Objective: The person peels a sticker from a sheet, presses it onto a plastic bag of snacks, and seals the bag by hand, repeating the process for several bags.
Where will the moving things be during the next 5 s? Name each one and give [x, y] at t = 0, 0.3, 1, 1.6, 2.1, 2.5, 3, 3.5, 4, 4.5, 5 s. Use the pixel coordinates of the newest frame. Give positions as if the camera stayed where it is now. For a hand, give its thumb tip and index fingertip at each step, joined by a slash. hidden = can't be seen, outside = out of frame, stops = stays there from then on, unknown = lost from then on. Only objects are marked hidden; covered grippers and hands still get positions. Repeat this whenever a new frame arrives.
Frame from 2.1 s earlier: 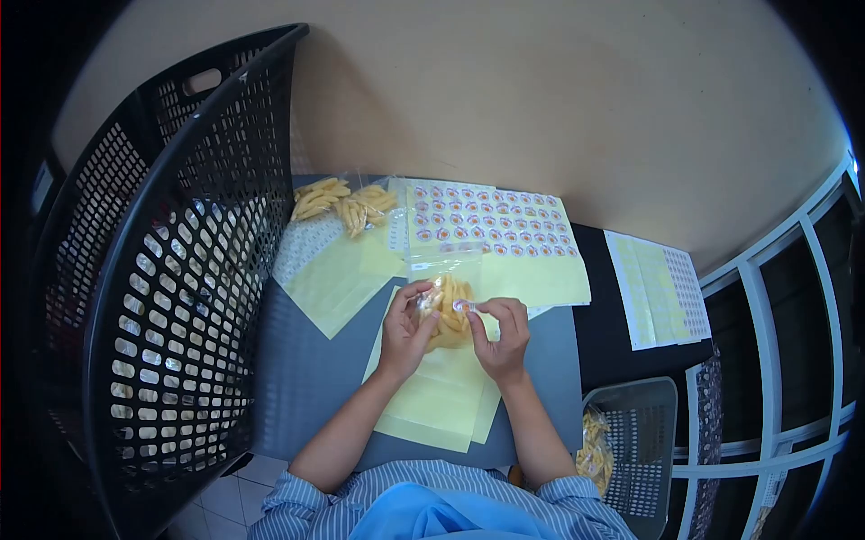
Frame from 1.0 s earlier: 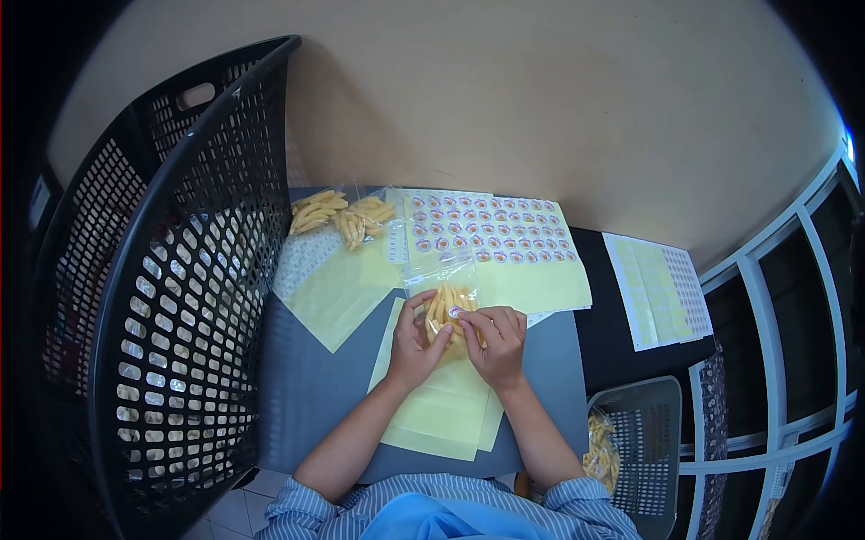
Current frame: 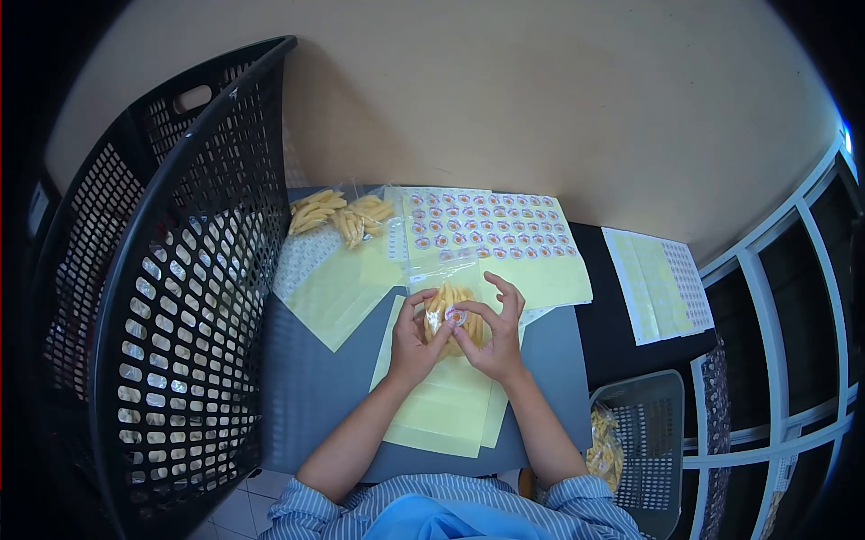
clear bag of yellow snack sticks: [450, 306] [450, 308] [451, 313] [447, 309] [653, 322] [604, 459] hidden hidden hidden hidden hidden
clear bag of yellow snack sticks: [364, 219] [364, 219] [364, 219] [364, 219] [364, 219] [361, 212] [383, 197] [430, 341] [431, 364] [429, 370] [433, 372]
round pink and white sticker: [456, 316] [454, 319] [457, 320] [451, 320] [660, 328] hidden hidden hidden hidden hidden hidden
left hand: [450, 322]/[434, 290] [452, 329]/[437, 292] [447, 325]/[436, 294] [450, 329]/[428, 290] [428, 321]/[397, 277] [368, 256]/[362, 228] [360, 223]/[365, 218] [429, 321]/[423, 294] [438, 340]/[435, 319] [432, 345]/[408, 313] [433, 344]/[399, 311]
right hand: [460, 328]/[460, 307] [459, 321]/[458, 307] [465, 318]/[465, 303] [456, 332]/[462, 298] [653, 335]/[672, 330] [634, 464]/[636, 479] [660, 373]/[682, 369] [446, 324]/[447, 308] [444, 332]/[445, 324] [440, 343]/[443, 337] [440, 347]/[446, 339]

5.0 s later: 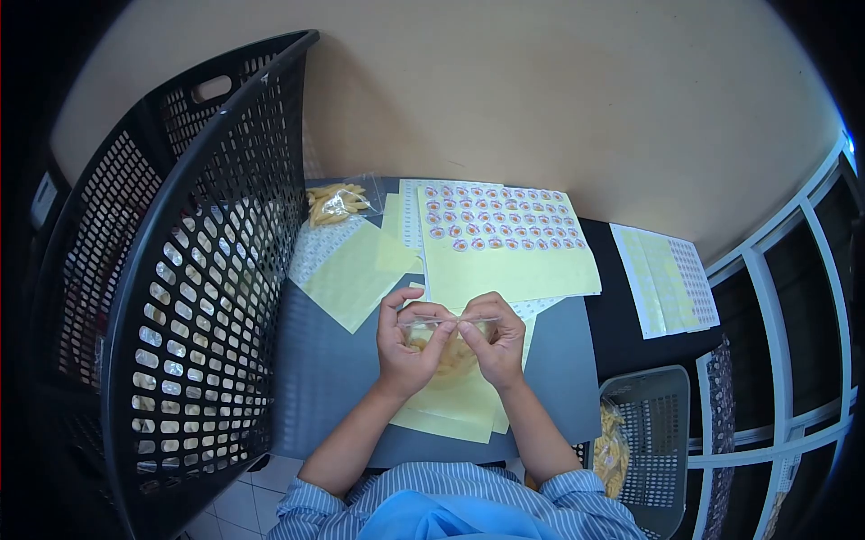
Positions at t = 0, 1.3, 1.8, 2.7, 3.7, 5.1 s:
clear bag of yellow snack sticks: [450, 351] [446, 347] [447, 350] [433, 343] [420, 333] [387, 299]
left hand: [451, 324]/[419, 290] [442, 317]/[403, 274] [444, 321]/[406, 271] [433, 315]/[394, 267] [417, 304]/[417, 299] [333, 265]/[346, 263]
right hand: [457, 327]/[463, 319] [468, 312]/[470, 309] [459, 319]/[463, 315] [448, 315]/[450, 318] [435, 309]/[443, 312] [393, 413]/[388, 396]

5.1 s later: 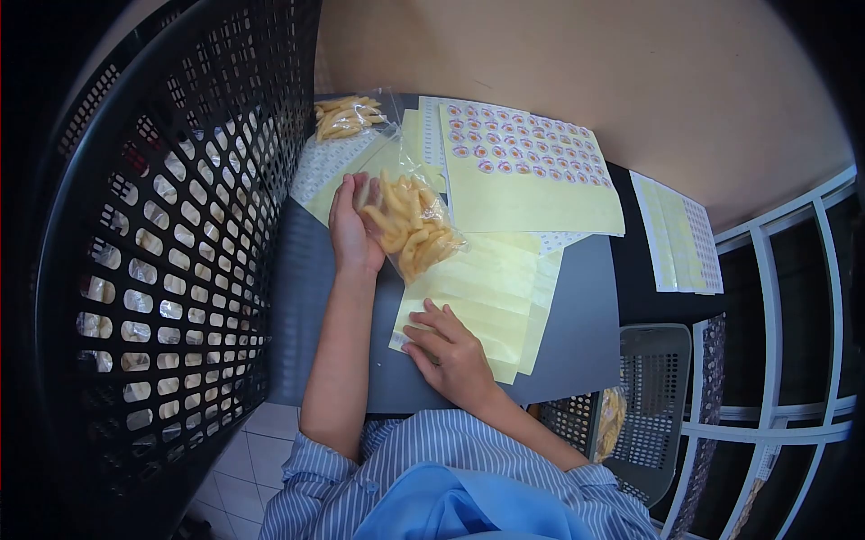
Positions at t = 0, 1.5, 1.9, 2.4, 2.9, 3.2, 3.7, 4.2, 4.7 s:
clear bag of yellow snack sticks: [406, 217] [426, 227] [438, 232] [480, 248] [488, 245] [492, 243] [496, 243] [501, 257] [486, 264]
small white rectangular label: [401, 340] [402, 349] [425, 315] [459, 265] [495, 213] [499, 211] [499, 212] hidden hidden
left hand: [346, 178]/[361, 176] [369, 182]/[381, 183] [380, 182]/[395, 183] [454, 208]/[468, 196] [457, 214]/[475, 196] [468, 218]/[485, 197] [473, 219]/[490, 201] [483, 229]/[499, 214] [469, 217]/[475, 213]
right hand: [411, 349]/[407, 329] [410, 346]/[412, 342] [468, 331]/[480, 291] [514, 217]/[566, 180] [494, 224]/[492, 225] [497, 220]/[493, 221] [493, 221]/[494, 219] [501, 228]/[519, 228] [584, 208]/[581, 203]

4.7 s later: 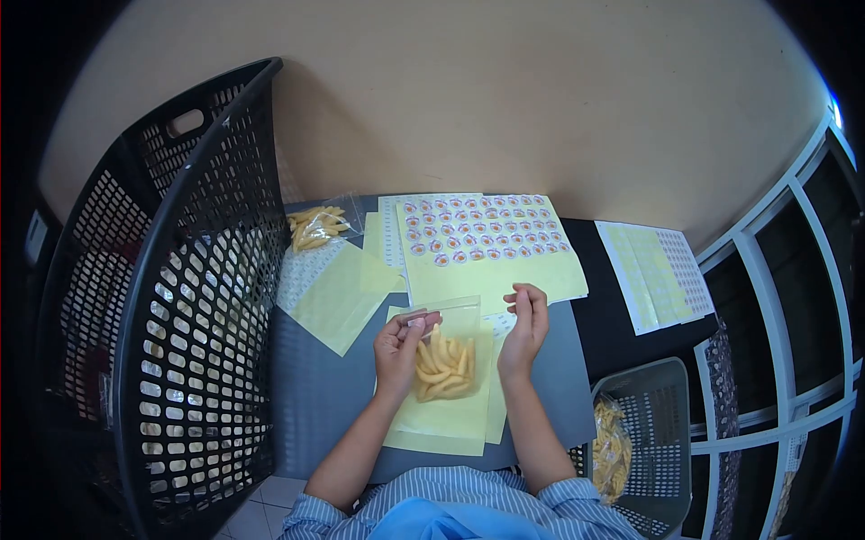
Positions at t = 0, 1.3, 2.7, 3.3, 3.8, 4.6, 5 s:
clear bag of yellow snack sticks: [445, 354] [449, 371] [449, 371] [447, 366] [452, 342] [435, 308] [430, 306]
round pink and white sticker: [441, 261] [441, 255] [444, 246] [504, 314] [499, 337] [446, 322] [449, 320]
left hand: [419, 319]/[425, 313] [474, 322]/[449, 285] [476, 320]/[448, 284] [434, 360]/[398, 325] [453, 379]/[440, 338] [451, 349]/[429, 308] [449, 348]/[428, 311]
right hand: [521, 294]/[517, 289] [445, 259]/[447, 256] [454, 243]/[453, 238] [514, 316]/[508, 322] [504, 336]/[491, 341] [454, 332]/[457, 333] [455, 333]/[458, 333]

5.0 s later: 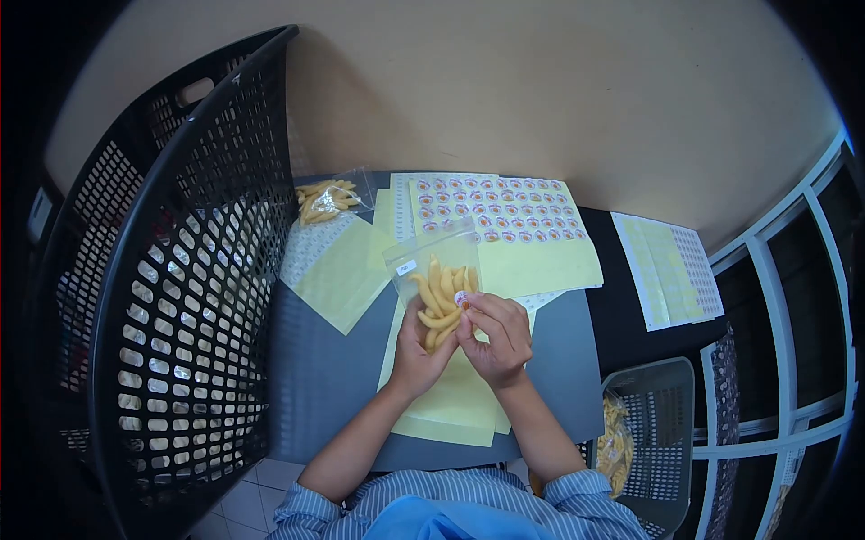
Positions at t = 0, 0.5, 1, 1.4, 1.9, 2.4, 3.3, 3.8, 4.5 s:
clear bag of yellow snack sticks: [441, 285] [446, 287] [439, 284] [443, 289] [438, 293] [467, 308] hidden hidden hidden
clear bag of yellow snack sticks: [331, 200] [331, 200] [331, 200] [331, 200] [331, 200] [331, 200] [331, 200] [331, 200] [422, 304]
round pink and white sticker: [462, 298] [458, 299] [449, 295] [445, 305] [444, 306] [467, 322] hidden hidden hidden
small white rectangular label: [406, 267] [414, 271] [401, 260] [404, 265] [402, 271] [437, 285] hidden hidden hidden
left hand: [460, 330]/[439, 289] [461, 328]/[444, 291] [454, 325]/[438, 284] [439, 311]/[435, 286] [439, 308]/[435, 288] [463, 335]/[455, 302] [367, 278]/[361, 270] [360, 278]/[363, 270] [349, 279]/[370, 261]
right hand: [467, 313]/[471, 313] [462, 313]/[464, 311] [451, 319]/[450, 303] [451, 316]/[455, 302] [451, 312]/[452, 295] [462, 311]/[489, 293] [660, 373]/[692, 376] [362, 199]/[382, 171] [424, 237]/[443, 195]

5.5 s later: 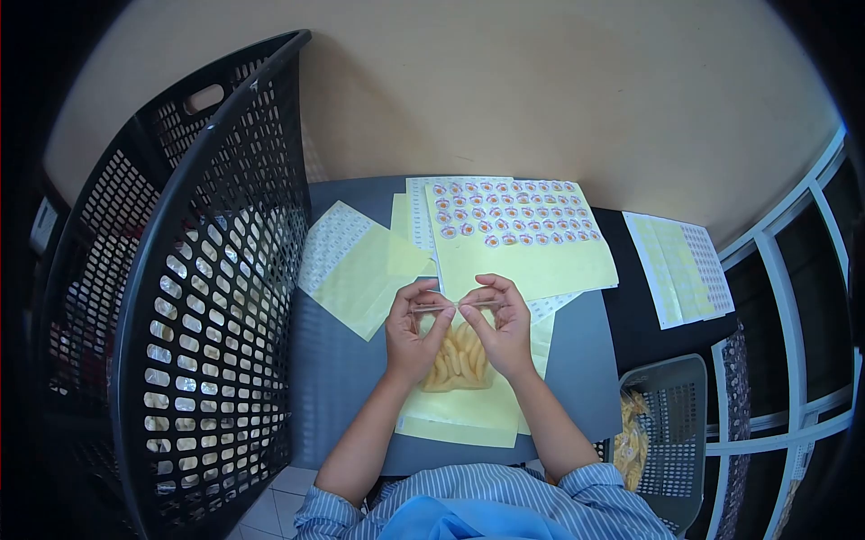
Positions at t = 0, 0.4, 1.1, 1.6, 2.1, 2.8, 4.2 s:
clear bag of yellow snack sticks: [457, 352] [455, 355] [454, 352] [452, 354] [457, 351] [450, 359] [464, 372]
left hand: [452, 312]/[435, 284] [450, 314]/[427, 280] [449, 310]/[411, 264] [448, 312]/[412, 266] [443, 307]/[404, 259] [452, 313]/[414, 261] [491, 276]/[475, 237]
right hand: [462, 310]/[476, 279] [460, 311]/[475, 288] [464, 306]/[471, 278] [462, 310]/[471, 280] [472, 305]/[486, 277] [458, 312]/[471, 289] [497, 248]/[495, 233]

